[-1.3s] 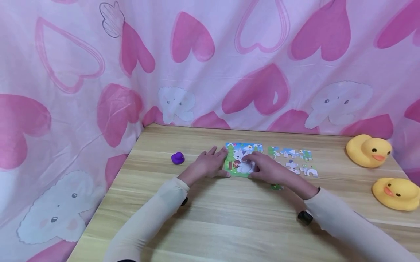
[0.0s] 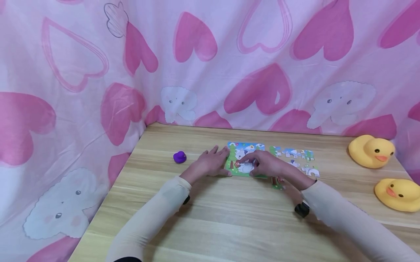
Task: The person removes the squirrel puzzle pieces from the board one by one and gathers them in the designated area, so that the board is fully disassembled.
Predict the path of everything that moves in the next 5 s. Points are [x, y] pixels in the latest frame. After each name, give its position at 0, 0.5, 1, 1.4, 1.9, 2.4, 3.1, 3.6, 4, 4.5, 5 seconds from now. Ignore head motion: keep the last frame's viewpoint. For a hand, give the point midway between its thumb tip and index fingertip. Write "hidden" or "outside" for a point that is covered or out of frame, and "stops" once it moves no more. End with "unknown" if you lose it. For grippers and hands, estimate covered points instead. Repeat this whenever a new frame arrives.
puzzle piece with white squirrel body: [246, 168] [253, 165] [292, 175] [298, 185] stops
corner puzzle piece with tail and grass: hidden hidden [261, 170] [261, 170] [261, 170] [261, 170] [261, 170] [259, 169] [259, 168] [283, 167] [312, 182]
right hand: [245, 169] [252, 167] [293, 178] [299, 187] [297, 187] [272, 172] [259, 168] [259, 169] [259, 169] [285, 169] [314, 185]

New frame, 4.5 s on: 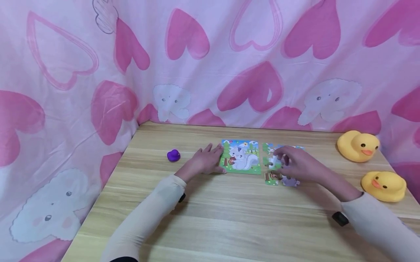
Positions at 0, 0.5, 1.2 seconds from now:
corner puzzle piece with tail and grass: [276, 163] [303, 177] [307, 181]
right hand: [277, 165] [305, 179] [308, 184]

